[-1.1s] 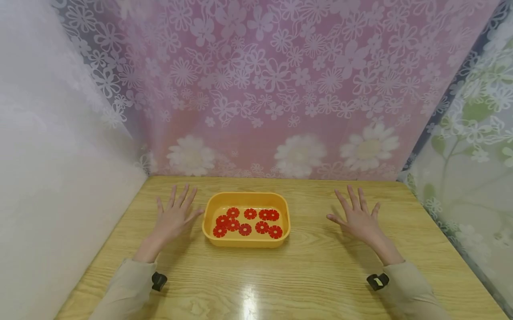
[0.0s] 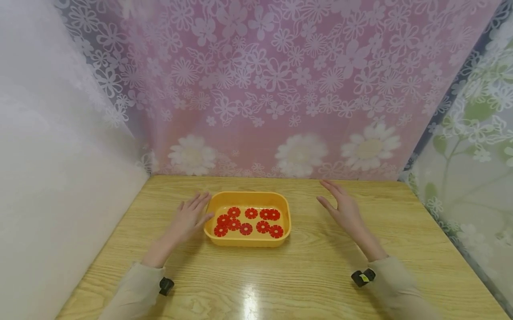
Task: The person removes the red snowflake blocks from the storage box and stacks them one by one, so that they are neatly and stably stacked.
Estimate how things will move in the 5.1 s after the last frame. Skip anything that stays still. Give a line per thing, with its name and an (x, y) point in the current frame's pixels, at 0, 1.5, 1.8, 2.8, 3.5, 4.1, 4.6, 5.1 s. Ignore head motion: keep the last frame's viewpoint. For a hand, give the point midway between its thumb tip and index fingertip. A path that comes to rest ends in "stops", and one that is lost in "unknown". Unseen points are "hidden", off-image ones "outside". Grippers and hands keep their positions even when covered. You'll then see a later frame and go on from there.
red snowflake block: (263, 228) (263, 228) (263, 228) (261, 227) (259, 212) (278, 206) (309, 207) (331, 211)
right hand: (324, 189) (259, 211) (261, 220) (265, 226) (262, 214) (281, 207) (312, 208) (334, 211)

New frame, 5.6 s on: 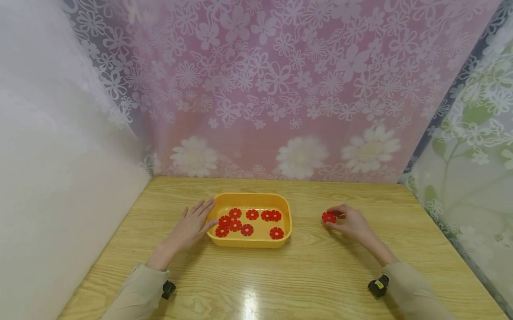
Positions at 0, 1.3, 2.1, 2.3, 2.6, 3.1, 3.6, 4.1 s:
right hand: (332, 218) (330, 220) (311, 203) (296, 202) (273, 206) (253, 214) (249, 226) (250, 229)

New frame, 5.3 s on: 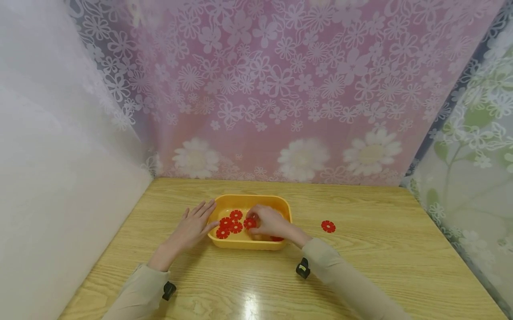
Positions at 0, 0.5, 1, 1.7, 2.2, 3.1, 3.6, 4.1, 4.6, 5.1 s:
red snowflake block: (250, 224) (257, 216) (275, 211) (308, 211) (329, 216) (329, 223) stops
right hand: (253, 225) (262, 217) (278, 214) (312, 212) (332, 217) (332, 225) (332, 226) (332, 226) (332, 226) (335, 215)

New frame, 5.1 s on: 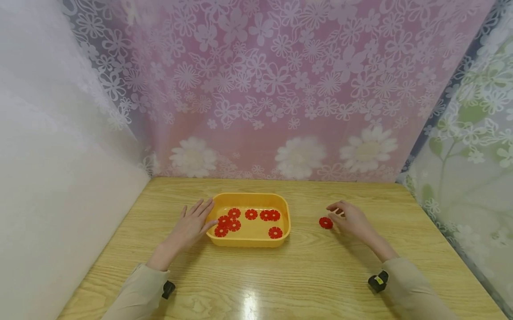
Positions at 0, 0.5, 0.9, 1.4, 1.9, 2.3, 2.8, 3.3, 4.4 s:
red snowflake block: (251, 214) (251, 214) (251, 214) (251, 214) (251, 214) (251, 214) (252, 219) (253, 221) (283, 206)
right hand: (332, 212) (323, 200) (299, 197) (271, 202) (259, 211) (255, 214) (255, 218) (256, 221) (287, 207)

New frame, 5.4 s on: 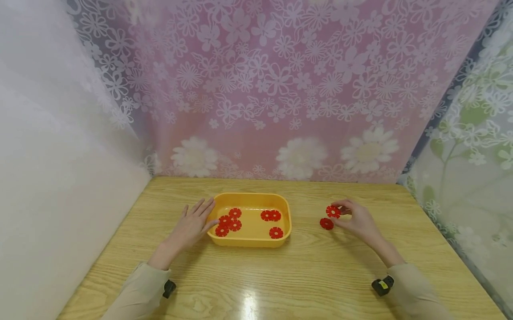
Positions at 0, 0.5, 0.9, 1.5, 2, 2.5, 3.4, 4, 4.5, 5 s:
red snowflake block: (333, 212) (333, 218) (330, 220) stops
right hand: (336, 213) (336, 218) (332, 221) (330, 222) (330, 223) (330, 222) (311, 199) (273, 203) (273, 212) (279, 217)

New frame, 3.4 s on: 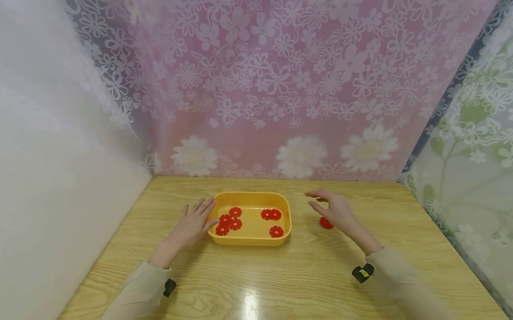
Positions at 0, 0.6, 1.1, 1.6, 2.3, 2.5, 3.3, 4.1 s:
red snowflake block: (276, 214) (276, 214) (276, 214) (272, 214) (267, 207) (269, 207) (297, 207) (330, 213)
right hand: (311, 198) (273, 202) (273, 211) (279, 216) (270, 209) (271, 208) (301, 209) (333, 214)

